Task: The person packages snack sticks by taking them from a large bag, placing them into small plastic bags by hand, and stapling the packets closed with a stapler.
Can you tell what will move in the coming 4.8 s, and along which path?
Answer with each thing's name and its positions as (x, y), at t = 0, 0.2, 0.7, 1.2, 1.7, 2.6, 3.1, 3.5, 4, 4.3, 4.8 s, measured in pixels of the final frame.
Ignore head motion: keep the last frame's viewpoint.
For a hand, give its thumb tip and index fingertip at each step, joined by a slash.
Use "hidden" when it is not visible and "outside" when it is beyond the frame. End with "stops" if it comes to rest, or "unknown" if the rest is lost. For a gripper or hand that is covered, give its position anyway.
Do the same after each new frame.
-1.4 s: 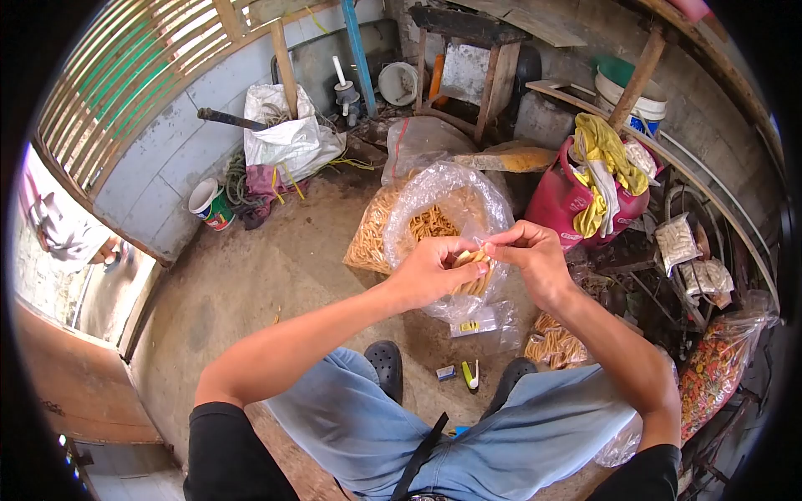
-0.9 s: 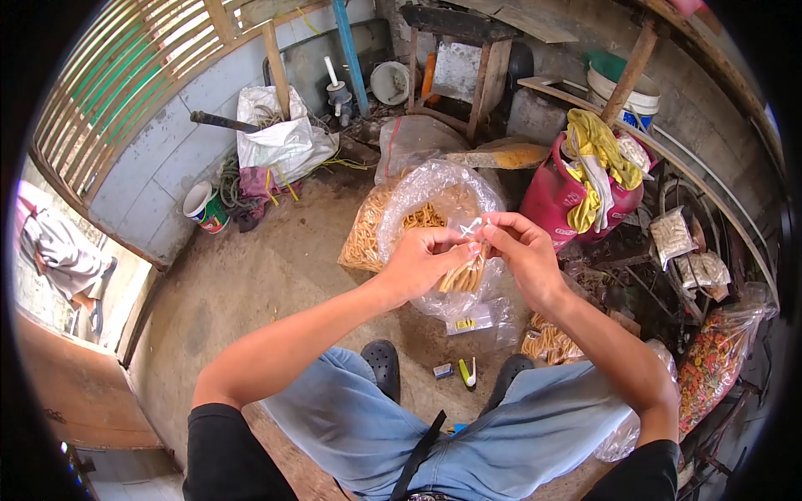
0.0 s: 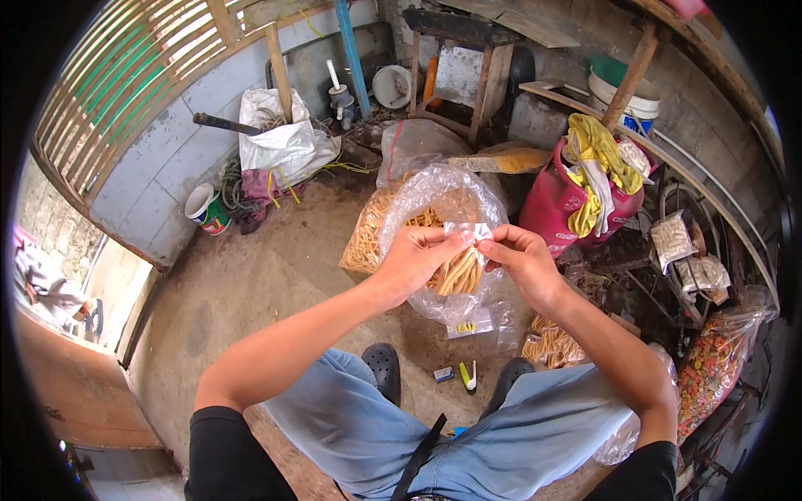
right hand: (483, 245)/(481, 244) (477, 251)/(477, 247) (481, 245)/(480, 247) (479, 249)/(478, 243) (493, 263)/(473, 239) (480, 246)/(479, 248) (485, 238)/(483, 242) (487, 239)/(485, 244) (480, 247)/(477, 246) stops

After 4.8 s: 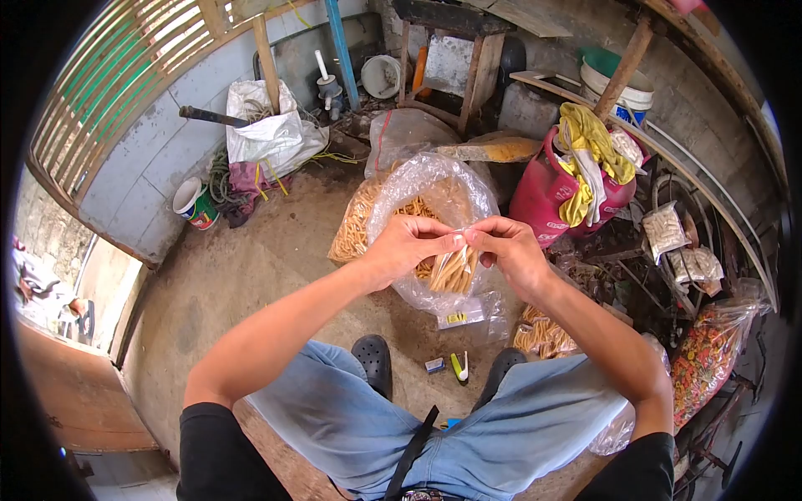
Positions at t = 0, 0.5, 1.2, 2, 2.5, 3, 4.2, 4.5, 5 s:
left hand: (458, 240)/(459, 239) (461, 254)/(460, 252) (455, 252)/(456, 254) (453, 247)/(456, 245) (458, 259)/(460, 252) (451, 249)/(456, 244) (452, 250)/(450, 246) (456, 259)/(453, 251) (463, 252)/(462, 250)
right hand: (469, 234)/(467, 235) (467, 239)/(461, 240) (465, 251)/(456, 243) (474, 252)/(463, 238) (471, 258)/(470, 258) (473, 246)/(472, 245) (468, 250)/(466, 251) (469, 257)/(466, 258) (471, 251)/(471, 251)

